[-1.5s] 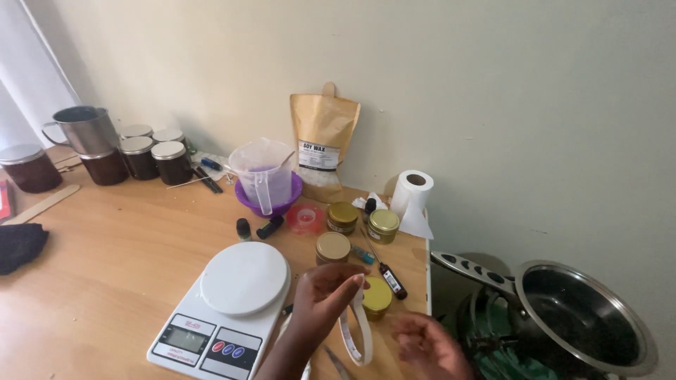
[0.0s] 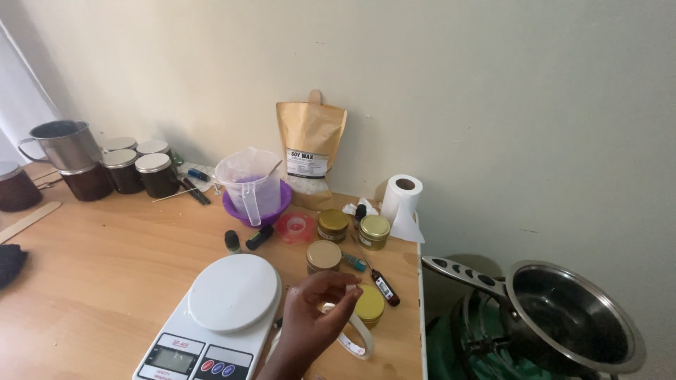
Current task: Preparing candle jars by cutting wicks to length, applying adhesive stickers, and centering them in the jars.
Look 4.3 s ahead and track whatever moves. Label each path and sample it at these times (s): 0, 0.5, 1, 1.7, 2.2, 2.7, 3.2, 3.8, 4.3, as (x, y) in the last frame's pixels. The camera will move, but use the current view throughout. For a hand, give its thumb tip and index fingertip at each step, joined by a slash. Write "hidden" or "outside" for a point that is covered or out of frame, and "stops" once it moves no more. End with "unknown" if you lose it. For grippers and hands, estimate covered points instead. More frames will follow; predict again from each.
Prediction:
yellow-handled scissors: hidden hidden (437, 363) (384, 332) (385, 333) (388, 342) (390, 343) (395, 343) (402, 338)
left hand: (360, 290)/(361, 284) (362, 293)/(364, 288) (362, 296)/(363, 293) (368, 302)/(367, 302) (357, 293)/(356, 284) (360, 301)/(361, 289) (362, 296)/(363, 304) (356, 294)/(362, 290) (359, 287)/(362, 281)

